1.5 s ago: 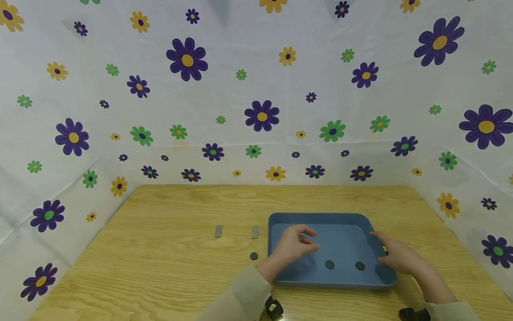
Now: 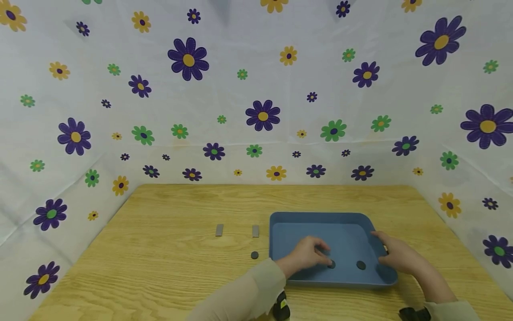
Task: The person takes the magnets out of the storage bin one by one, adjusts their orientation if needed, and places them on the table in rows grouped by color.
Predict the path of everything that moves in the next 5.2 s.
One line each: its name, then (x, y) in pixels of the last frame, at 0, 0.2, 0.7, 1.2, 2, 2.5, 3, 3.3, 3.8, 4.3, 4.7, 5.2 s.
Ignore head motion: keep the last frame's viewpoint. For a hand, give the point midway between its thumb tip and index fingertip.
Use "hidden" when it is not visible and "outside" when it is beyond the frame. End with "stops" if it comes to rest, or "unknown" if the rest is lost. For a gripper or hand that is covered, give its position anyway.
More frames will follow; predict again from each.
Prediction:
dark round magnet: (331, 264) (331, 264) (331, 264) (330, 265) (330, 249) (303, 245) (264, 242) (248, 242) (239, 243) (237, 245) stops
left hand: (330, 255) (330, 258) (332, 265) (330, 265) (331, 248) (305, 242) (268, 240) (252, 239) (243, 241) (241, 245) stops

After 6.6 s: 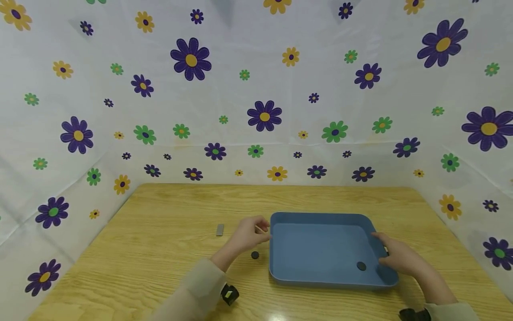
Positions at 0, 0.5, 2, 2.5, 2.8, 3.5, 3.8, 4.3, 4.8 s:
dark round magnet: (362, 266) (362, 266) (362, 266) (362, 266) (362, 266) (361, 264) (361, 264) (361, 264) (350, 250)
left hand: (272, 229) (315, 228) (356, 252) (358, 261) (360, 261) (363, 264) (362, 265) (362, 264) (352, 251)

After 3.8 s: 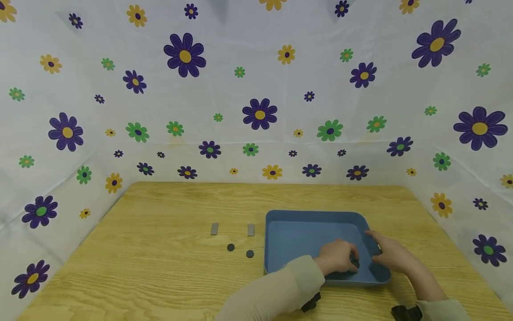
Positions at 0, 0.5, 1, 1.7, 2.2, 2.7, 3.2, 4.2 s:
dark round magnet: (355, 262) (355, 262) (344, 248) (269, 231) (219, 240) (205, 250) stops
left hand: (356, 263) (356, 262) (346, 249) (273, 229) (223, 238) (210, 248) stops

